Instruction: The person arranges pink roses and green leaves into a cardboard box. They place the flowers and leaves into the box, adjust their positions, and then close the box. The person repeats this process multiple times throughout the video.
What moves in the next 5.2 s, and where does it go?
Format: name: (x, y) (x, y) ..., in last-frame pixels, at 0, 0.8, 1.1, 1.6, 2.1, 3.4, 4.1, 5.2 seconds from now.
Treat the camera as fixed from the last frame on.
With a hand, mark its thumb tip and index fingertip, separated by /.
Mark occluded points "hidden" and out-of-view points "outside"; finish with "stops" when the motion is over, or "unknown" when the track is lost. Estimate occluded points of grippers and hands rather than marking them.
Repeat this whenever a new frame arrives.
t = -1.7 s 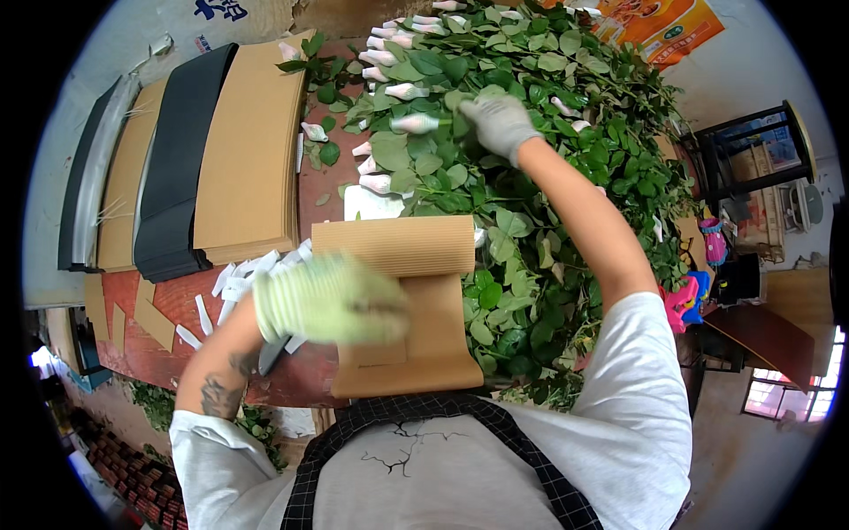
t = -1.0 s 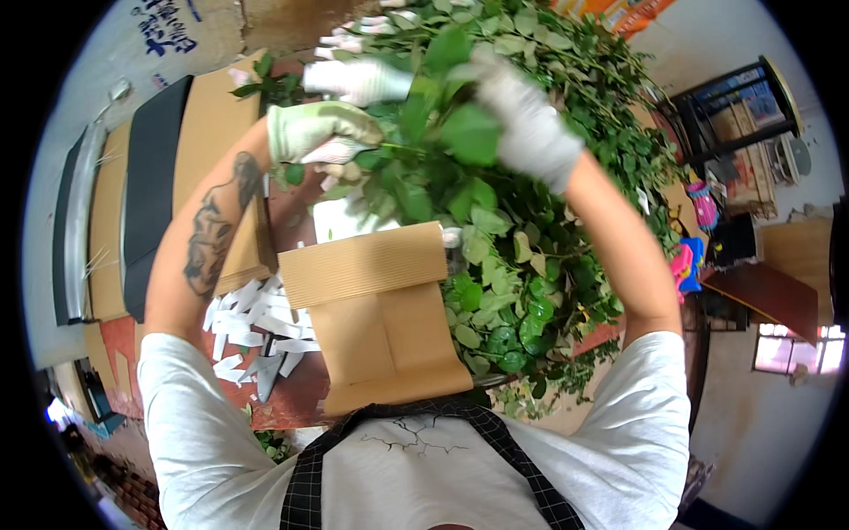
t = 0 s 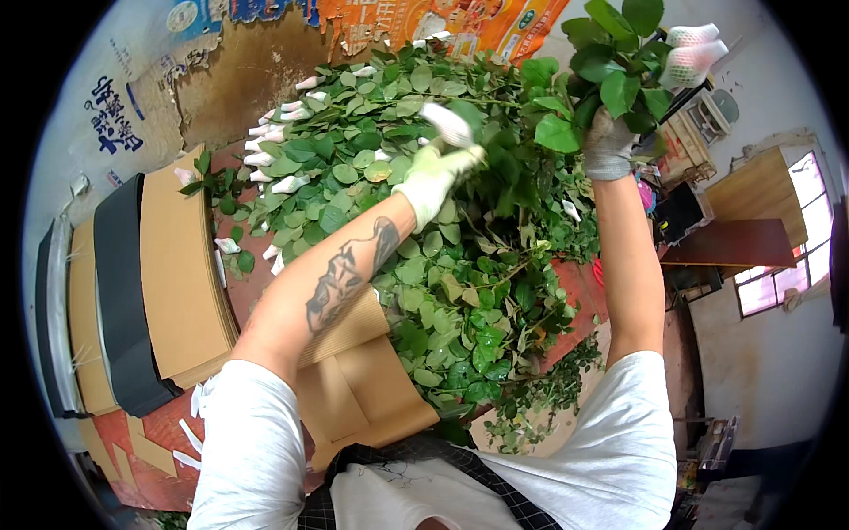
bunch of pink roses with leafy stems: (626, 69) (442, 111) (520, 116) (705, 129) (518, 161) (252, 11) (670, 36) (476, 62)
single leafy rose with a netted bud: hidden hidden hidden hidden hidden hidden (226, 225) (206, 243)
left hand: (477, 154)/(466, 143) (439, 119)/(447, 102) (394, 196)/(387, 185) (312, 203)/(310, 192) (301, 207)/(317, 194) (291, 126)/(294, 110) (210, 259)/(209, 229) (236, 245)/(232, 228)
right hand: (617, 88)/(608, 70) (469, 143)/(473, 95) (535, 107)/(538, 82) (737, 120)/(736, 109) (520, 151)/(503, 112) outside (708, 155)/(706, 144) outside

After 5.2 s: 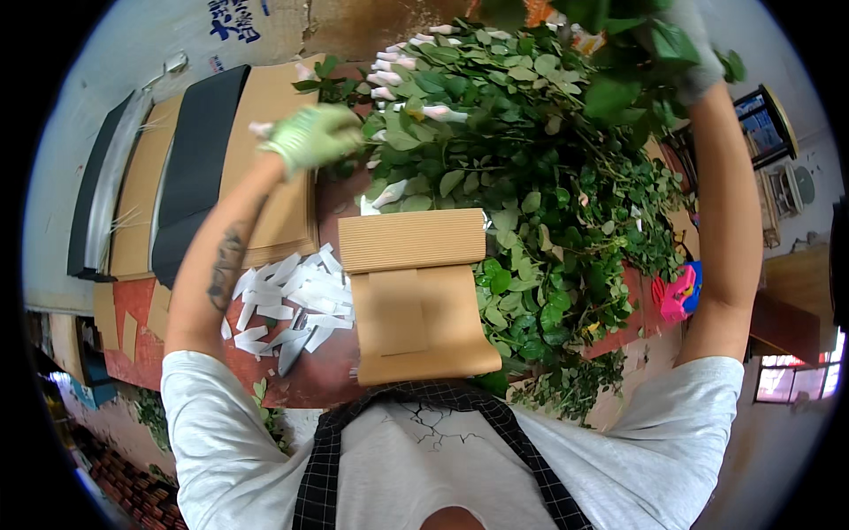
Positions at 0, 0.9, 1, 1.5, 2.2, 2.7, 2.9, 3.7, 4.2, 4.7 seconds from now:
bunch of pink roses with leafy stems: (637, 56) (473, 129) (494, 121) (807, 203) (614, 265) (454, 295) (444, 310) (428, 310) (426, 305) (437, 307)
single leafy rose with a netted bud: (312, 136) (334, 155) (343, 153) (300, 143) (295, 150) stops
left hand: (356, 138)/(353, 124) (410, 114)/(417, 126) (428, 85)/(445, 88) (411, 147)/(414, 126) (382, 254)/(383, 236) (378, 357)/(379, 331) (362, 325)/(362, 300) (369, 332)/(366, 312) (368, 305)/(368, 294) (397, 340)/(404, 316)
right hand: outside (489, 144)/(481, 106) (510, 133)/(507, 97) (812, 187)/(823, 179) (654, 261)/(651, 229) (486, 318)/(474, 280) (487, 332)/(467, 294) (410, 307)/(407, 295) (420, 338)/(412, 311) (474, 330)/(452, 320)

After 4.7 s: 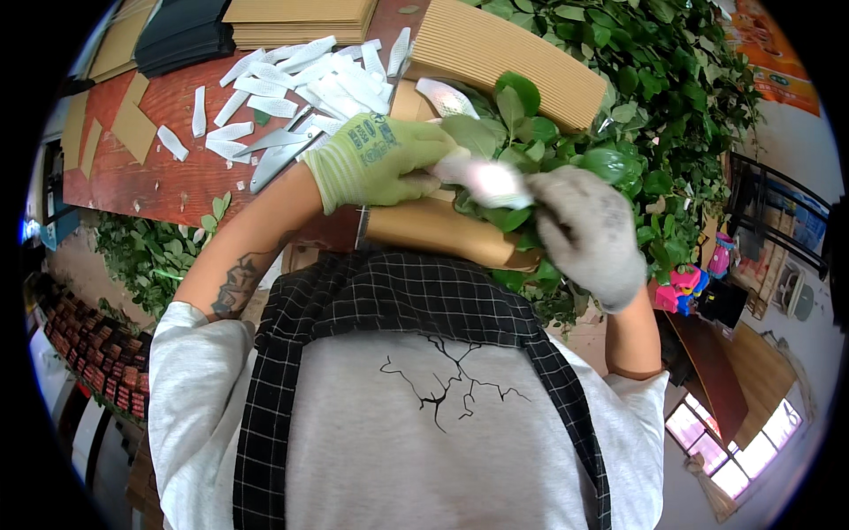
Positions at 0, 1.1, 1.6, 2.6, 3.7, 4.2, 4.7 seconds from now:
bunch of pink roses with leafy stems: (511, 159) (506, 149) (505, 160) (574, 197) (555, 188) (536, 199) (494, 151)
left hand: (431, 181)/(454, 153) (417, 118)/(417, 103) (447, 186)/(432, 160) (484, 204)/(498, 176) (464, 158)/(489, 116) (484, 148)/(487, 108) (400, 133)/(413, 116)
right hand: (549, 210)/(531, 184) (497, 157)/(480, 131) (509, 144)/(497, 120) (819, 286)/(836, 274) (795, 363)/(807, 370) (568, 255)/(547, 210) (494, 192)/(468, 160)

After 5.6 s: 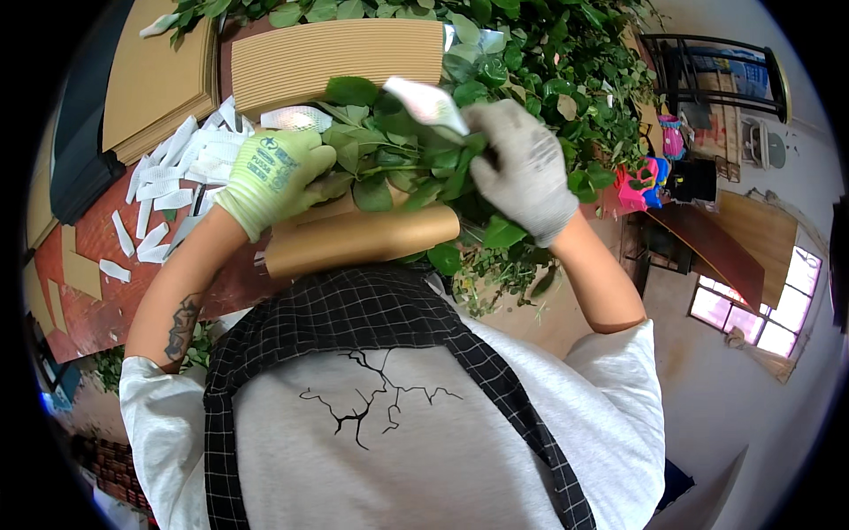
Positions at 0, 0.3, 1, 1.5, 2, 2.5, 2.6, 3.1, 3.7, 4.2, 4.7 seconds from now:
bunch of pink roses with leafy stems: (391, 148) (405, 151) (399, 166) (363, 152) (353, 157) stops
white mesh bud sleeve: (427, 105) (775, 136) (305, 234) (295, 220) (287, 209) (231, 221) (212, 220) (212, 220) hidden hidden hidden
white mesh bud sleeve: hidden hidden hidden hidden (282, 181) (282, 181) (282, 181) (282, 181) (303, 192) (256, 224) (220, 252)
left hand: (317, 187)/(314, 170) (324, 178)/(312, 170) (342, 158)/(332, 154) (308, 193)/(310, 171) (292, 214)/(293, 189) (220, 230)/(222, 202) (232, 238)/(235, 199) (316, 262)/(312, 245) (283, 197)/(291, 176) (258, 213)/(254, 174) (311, 216)/(308, 198)
right hand: (484, 151)/(472, 115) (735, 169)/(747, 151) (399, 207)/(360, 192) (363, 191)/(355, 177) (362, 194)/(339, 182) (361, 197)/(336, 186) (364, 197)/(341, 186) (364, 187)/(335, 167) (364, 190)/(326, 169) (356, 185)/(321, 170) (355, 148)/(339, 114)

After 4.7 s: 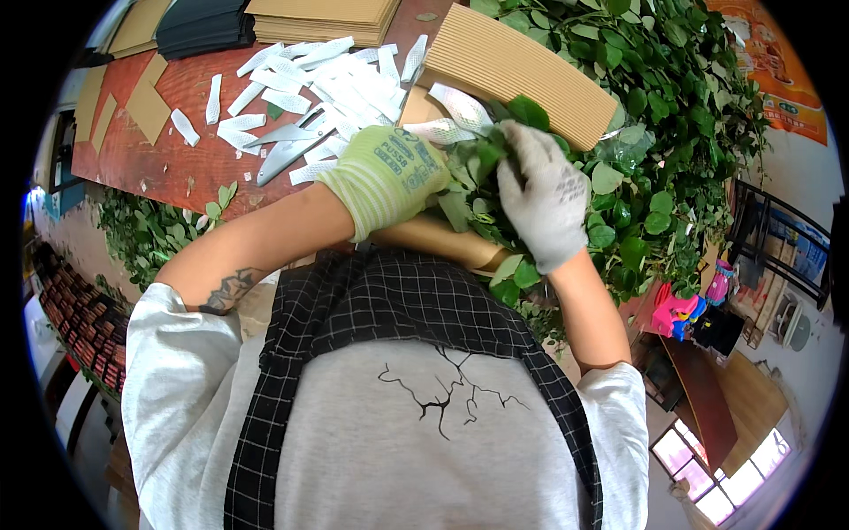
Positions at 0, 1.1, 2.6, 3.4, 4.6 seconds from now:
bunch of pink roses with leafy stems: (494, 166) (481, 172) (475, 184) (497, 185) (487, 190)
single pink rose with a leafy stem: hidden hidden hidden (604, 4) (618, 34)
white mesh bud sleeve: (460, 107) (460, 107) (450, 122) hidden hidden
white mesh bud sleeve: hidden hidden hidden outside (583, 1)
left hand: (421, 193)/(424, 176) (411, 146)/(427, 126) (405, 111)/(419, 99) (433, 178)/(444, 140) (428, 184)/(441, 143)
right hand: (498, 160)/(502, 123) (476, 168)/(466, 146) (484, 151)/(473, 124) (589, 0)/outside (616, 25)/(616, 22)

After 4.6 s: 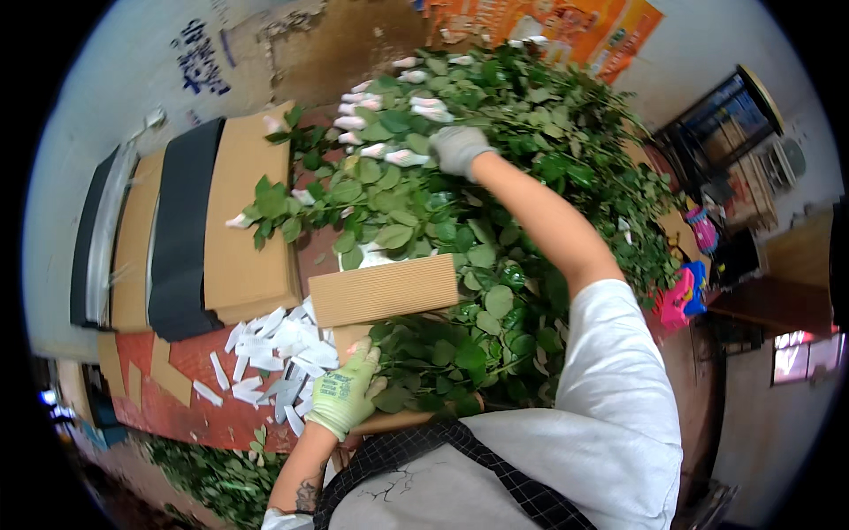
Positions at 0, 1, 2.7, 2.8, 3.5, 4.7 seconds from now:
bunch of pink roses with leafy stems: (424, 364) (427, 354) (433, 348) (430, 348) (429, 353) (418, 369)
single pink rose with a leafy stem: (448, 159) (594, 42) (775, 247) (789, 244) (406, 311) (400, 322)
white mesh bud sleeve: (407, 158) hidden hidden hidden (365, 318) (359, 318)
left hand: (381, 384)/(375, 351) (375, 379)/(368, 344) (384, 381)/(383, 348) (384, 380)/(383, 349) (386, 375)/(384, 345) (348, 319)/(346, 331)
right hand: (440, 154)/(441, 149) (602, 52)/(599, 48) (787, 226)/(801, 197) (806, 236)/(825, 199) (405, 321)/(392, 310) (391, 321)/(387, 313)

